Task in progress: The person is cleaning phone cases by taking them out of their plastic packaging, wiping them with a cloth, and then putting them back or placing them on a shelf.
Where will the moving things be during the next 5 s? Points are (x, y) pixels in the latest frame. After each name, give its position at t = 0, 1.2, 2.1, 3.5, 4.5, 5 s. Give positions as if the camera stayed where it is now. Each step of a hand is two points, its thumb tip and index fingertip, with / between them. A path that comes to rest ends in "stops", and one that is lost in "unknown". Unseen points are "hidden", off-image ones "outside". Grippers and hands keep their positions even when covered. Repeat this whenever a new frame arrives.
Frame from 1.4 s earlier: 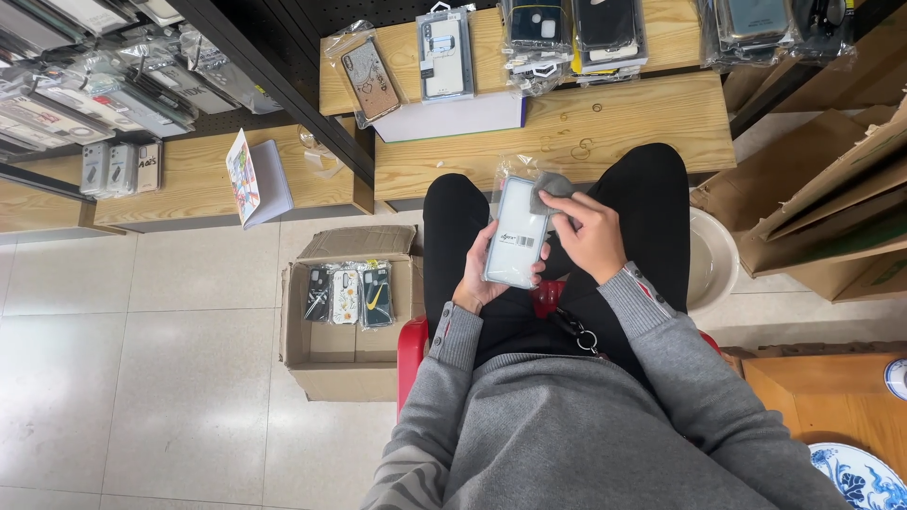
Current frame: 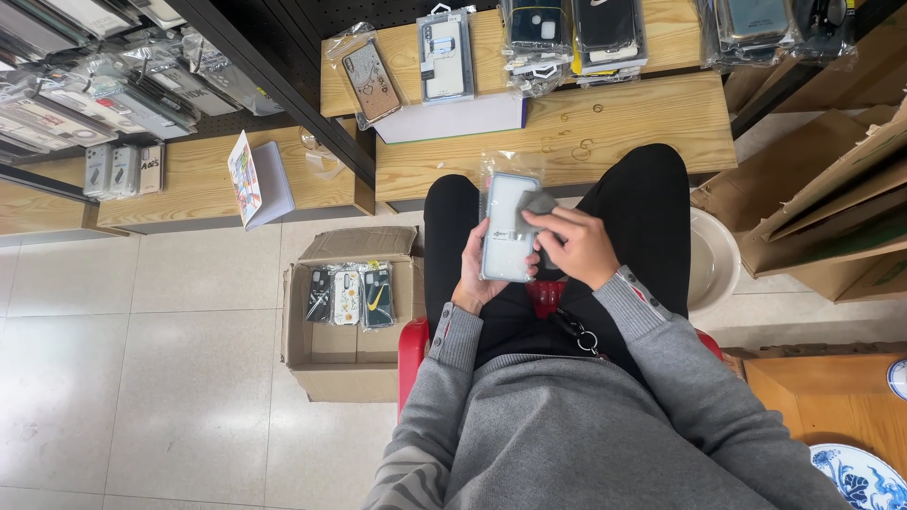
light blue phone case in plastic bag: (510, 228) (512, 230) (522, 233) (514, 230) (514, 226) (492, 219)
gray cleaning cloth: (541, 210) (542, 204) (532, 213) (548, 197) (541, 208) (521, 227)
left hand: (489, 218)/(534, 217) (489, 217)/(537, 219) (507, 223)/(542, 237) (493, 218)/(539, 227) (493, 210)/(525, 214) (471, 210)/(497, 204)
right hand: (545, 227)/(523, 220) (550, 220)/(530, 211) (541, 228)/(521, 223) (560, 215)/(535, 202) (549, 225)/(526, 217) (536, 240)/(515, 241)

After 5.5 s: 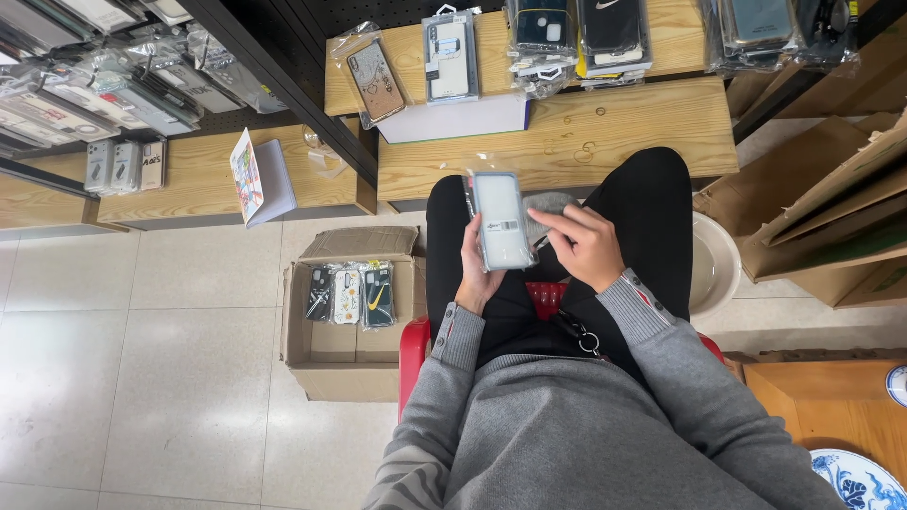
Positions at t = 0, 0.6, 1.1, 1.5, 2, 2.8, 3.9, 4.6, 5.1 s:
light blue phone case in plastic bag: (500, 220) (497, 221) (520, 227) (521, 228) (537, 238) (499, 220) stops
gray cleaning cloth: (547, 213) (507, 246) (523, 223) (517, 231) (548, 194) (535, 206) (579, 189) (576, 199) (536, 228)
left hand: (482, 207)/(512, 205) (475, 211)/(507, 209) (503, 218)/(530, 222) (484, 217)/(528, 225) (529, 216)/(546, 223) (491, 227)/(517, 215) (497, 227)/(524, 220) (500, 226)/(525, 221) (491, 224)/(516, 218)
right hand: (558, 221)/(529, 211) (521, 256)/(497, 257) (535, 236)/(511, 229) (528, 245)/(503, 242) (558, 216)/(532, 194) (551, 226)/(523, 212) (592, 188)/(598, 179) (577, 184)/(586, 174) (528, 230)/(526, 226)

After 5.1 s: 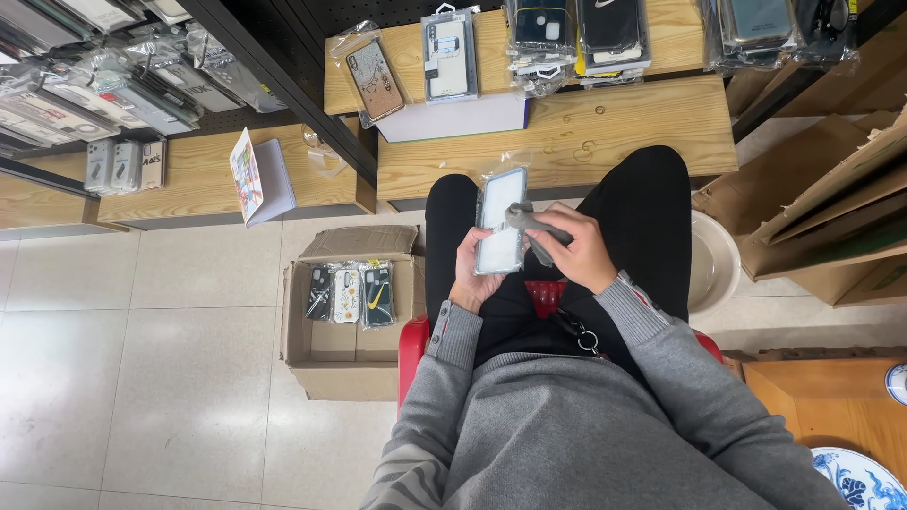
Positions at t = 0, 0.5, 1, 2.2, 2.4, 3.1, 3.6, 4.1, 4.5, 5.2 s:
light blue phone case in plastic bag: (503, 220) (511, 224) (499, 218) (534, 240) (525, 232) (537, 244) (537, 247) (513, 226) (529, 228) (503, 217)
gray cleaning cloth: (536, 228) (553, 216) (537, 234) (571, 205) (541, 221) (563, 204) (556, 203) (588, 195) (582, 202) (541, 241)
left hand: (491, 223)/(516, 218) (503, 227)/(527, 221) (487, 227)/(504, 221) (527, 244)/(549, 247) (509, 222)/(541, 228) (521, 220)/(561, 248) (527, 228)/(560, 247) (515, 227)/(508, 204) (524, 230)/(518, 204) (501, 215)/(489, 196)
right hand: (528, 229)/(525, 225) (544, 212)/(542, 207) (532, 231)/(526, 229) (566, 200)/(563, 192) (537, 227)/(534, 220) (550, 213)/(547, 203) (548, 216)/(545, 209) (585, 182)/(586, 180) (572, 192)/(575, 190) (530, 245)/(528, 237)

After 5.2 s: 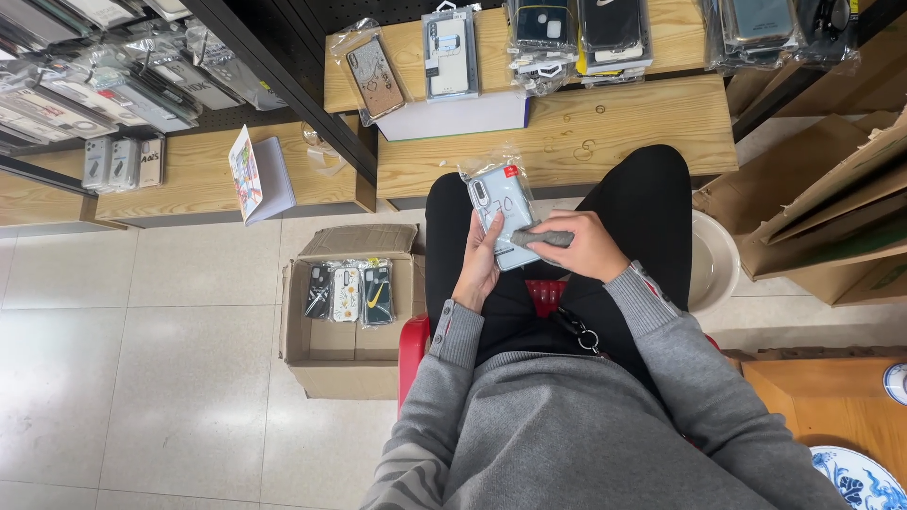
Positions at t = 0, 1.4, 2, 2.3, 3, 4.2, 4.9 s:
light blue phone case in plastic bag: (503, 215) (526, 230) (564, 245) (533, 242) (527, 236) (447, 47) (445, 50)
gray cleaning cloth: (541, 239) (525, 230) (575, 211) (537, 225) stops
left hand: (502, 213)/(489, 194) (491, 213)/(529, 217) (527, 234)/(551, 209) (507, 220)/(540, 230) (488, 211)/(528, 214) (452, 46)/(429, 37) (387, 86)/(354, 87)
right hand: (530, 243)/(529, 236) (526, 240)/(515, 235) (559, 211)/(560, 199) (525, 228)/(524, 221) (522, 236)/(521, 229) (530, 214)/(529, 209) (519, 214)/(525, 211)

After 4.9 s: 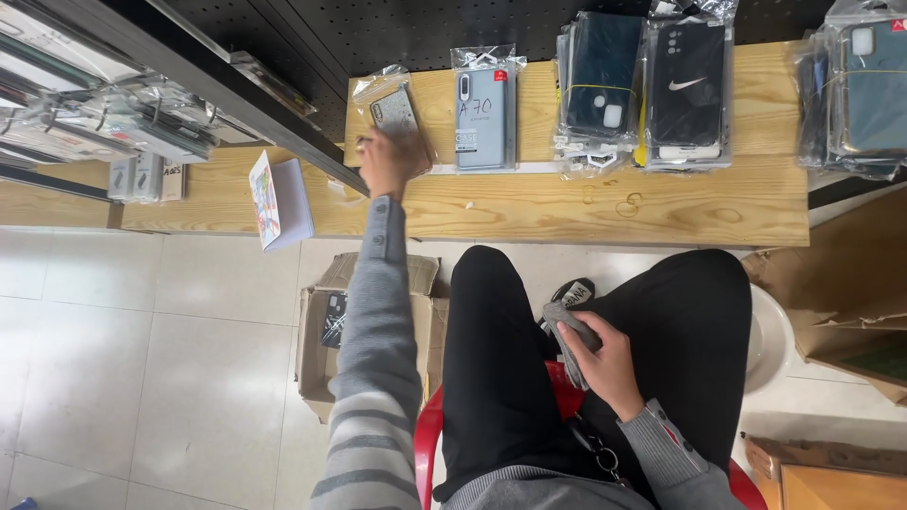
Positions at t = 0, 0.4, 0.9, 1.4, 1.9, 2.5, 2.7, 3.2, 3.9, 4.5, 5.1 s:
gray cleaning cloth: (570, 336) (570, 339) (570, 334) (602, 345) (591, 339) (562, 355) (562, 358) (601, 330) (569, 345) (541, 368) (575, 334)
gold glitter phone case in plastic bag: (398, 127) (399, 131) (439, 231) (563, 340) (568, 355) (551, 335) (549, 329) (565, 352) (564, 363) (552, 345) (544, 329)
left hand: (417, 138)/(381, 136) (416, 141)/(387, 144) (463, 226)/(435, 224) (563, 348)/(550, 296) (548, 363)/(552, 300) (539, 346)/(538, 284) (537, 343)/(534, 283) (551, 362)/(559, 298) (518, 329)/(561, 314) (500, 321)/(542, 300) (517, 305)/(543, 293)
right hand: (554, 325)/(561, 316) (556, 326)/(561, 317) (561, 325)/(566, 319) (587, 337)/(592, 333) (575, 341)/(578, 332) (555, 359)/(552, 349) (557, 361)/(552, 352) (588, 326)/(593, 319) (565, 350)/(558, 342) (543, 373)/(529, 367) (571, 344)/(567, 335)

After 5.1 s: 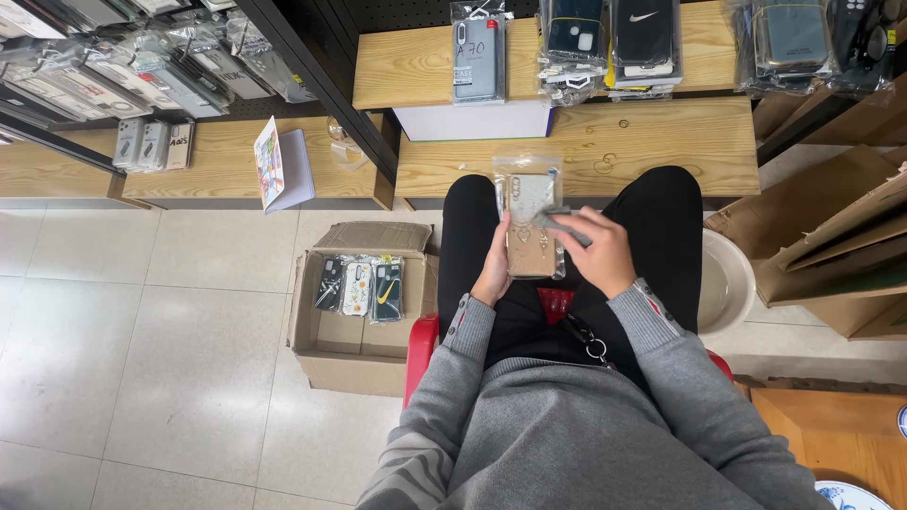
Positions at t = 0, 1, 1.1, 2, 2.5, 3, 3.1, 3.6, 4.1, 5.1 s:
gray cleaning cloth: (558, 221) (585, 213) (569, 222) (563, 216) (592, 205) (616, 200) (612, 201) (604, 204) stops
gold glitter phone case in plastic bag: (531, 224) (545, 235) (543, 232) (554, 246) (488, 186) (455, 51) (461, 52) (471, 59) (480, 46) (374, 65)
left hand: (508, 206)/(530, 210) (515, 210)/(560, 218) (515, 216)/(551, 221) (522, 221)/(565, 232) (488, 179)/(481, 176) (455, 43)/(433, 58) (463, 45)/(446, 57) (473, 50)/(441, 76) (504, 55)/(471, 76) (393, 74)/(372, 92)
right hand: (555, 231)/(552, 222) (572, 212)/(576, 208) (556, 226)/(560, 219) (556, 222)/(557, 213) (586, 202)/(594, 196) (612, 190)/(617, 187) (610, 191)/(613, 187) (601, 197)/(603, 192) stops

